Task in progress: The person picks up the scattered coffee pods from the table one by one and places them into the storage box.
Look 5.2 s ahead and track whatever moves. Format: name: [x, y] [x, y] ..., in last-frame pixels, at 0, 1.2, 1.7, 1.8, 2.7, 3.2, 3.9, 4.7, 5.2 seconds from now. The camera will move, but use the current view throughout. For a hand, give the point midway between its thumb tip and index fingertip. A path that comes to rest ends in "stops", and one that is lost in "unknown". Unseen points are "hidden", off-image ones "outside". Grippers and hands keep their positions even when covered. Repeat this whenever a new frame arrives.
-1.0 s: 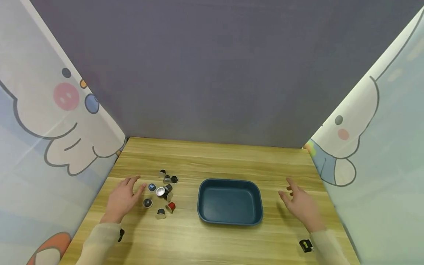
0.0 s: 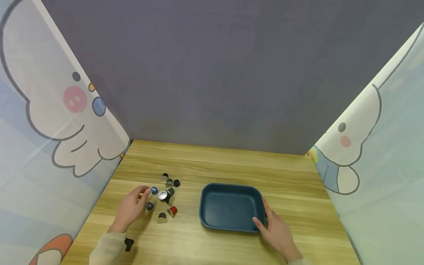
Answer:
left hand: [144, 192] [144, 205] [156, 214] [157, 215] [160, 222] [160, 222] [162, 222] [161, 223] [162, 216]

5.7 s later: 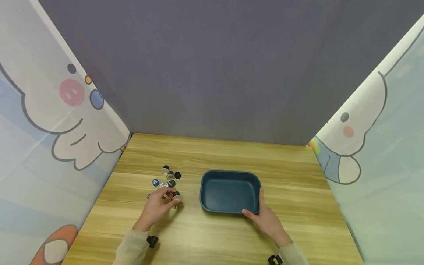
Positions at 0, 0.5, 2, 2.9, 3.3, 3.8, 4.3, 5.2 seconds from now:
black coffee pod: [176, 196] [186, 192] [217, 177] [234, 174] [240, 175] [245, 179] [246, 183] [245, 191]
left hand: [175, 200] [186, 196] [219, 180] [235, 178] [242, 179] [247, 183] [249, 188] [247, 196]

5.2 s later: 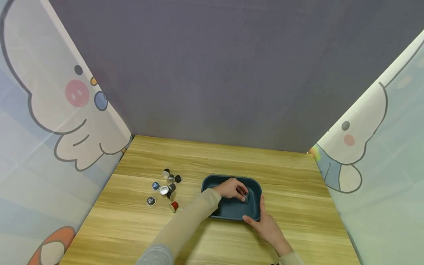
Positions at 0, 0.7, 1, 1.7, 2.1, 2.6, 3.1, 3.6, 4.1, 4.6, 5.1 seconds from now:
black coffee pod: [246, 196] [254, 202] stops
left hand: [248, 201] [247, 201] [248, 199] [248, 186] [229, 175] [206, 173] [183, 184] [169, 199] [171, 210] [174, 212] [177, 213]

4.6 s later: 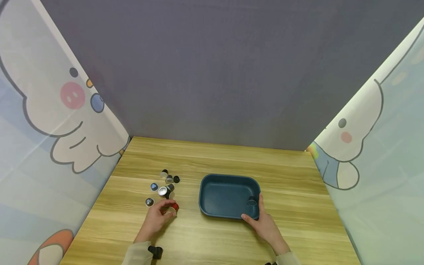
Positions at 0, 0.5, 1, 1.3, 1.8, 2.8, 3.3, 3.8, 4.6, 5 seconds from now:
red coffee pod: [175, 208] [177, 210] [177, 210] [178, 209] [179, 204] [191, 194] [204, 188] [220, 183] [235, 182] [239, 182]
left hand: [172, 213] [175, 214] [177, 214] [177, 214] [178, 208] [191, 197] [205, 191] [222, 186] [238, 186] [242, 186]

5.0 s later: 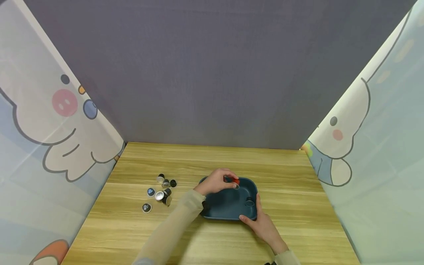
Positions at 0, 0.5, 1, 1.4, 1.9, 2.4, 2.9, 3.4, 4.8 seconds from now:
red coffee pod: [236, 183] [240, 184] [241, 189] [243, 193] [244, 195] [243, 195] [241, 192] [239, 189] [239, 189]
left hand: [239, 186] [244, 189] [244, 194] [245, 198] [247, 200] [248, 198] [251, 192] [242, 182] [185, 193]

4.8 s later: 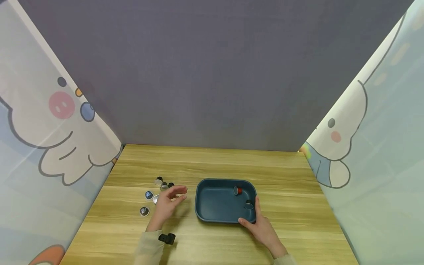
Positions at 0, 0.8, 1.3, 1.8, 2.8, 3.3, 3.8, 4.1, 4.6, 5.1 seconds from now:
dark navy coffee pod: [144, 211] [144, 211] [146, 212] [144, 210] [145, 210] [144, 208] [145, 204] [147, 201] [159, 194] [170, 190]
left hand: [184, 196] [142, 205] [141, 210] [142, 213] [142, 212] [142, 211] [143, 207] [145, 204] [158, 196] [170, 192]

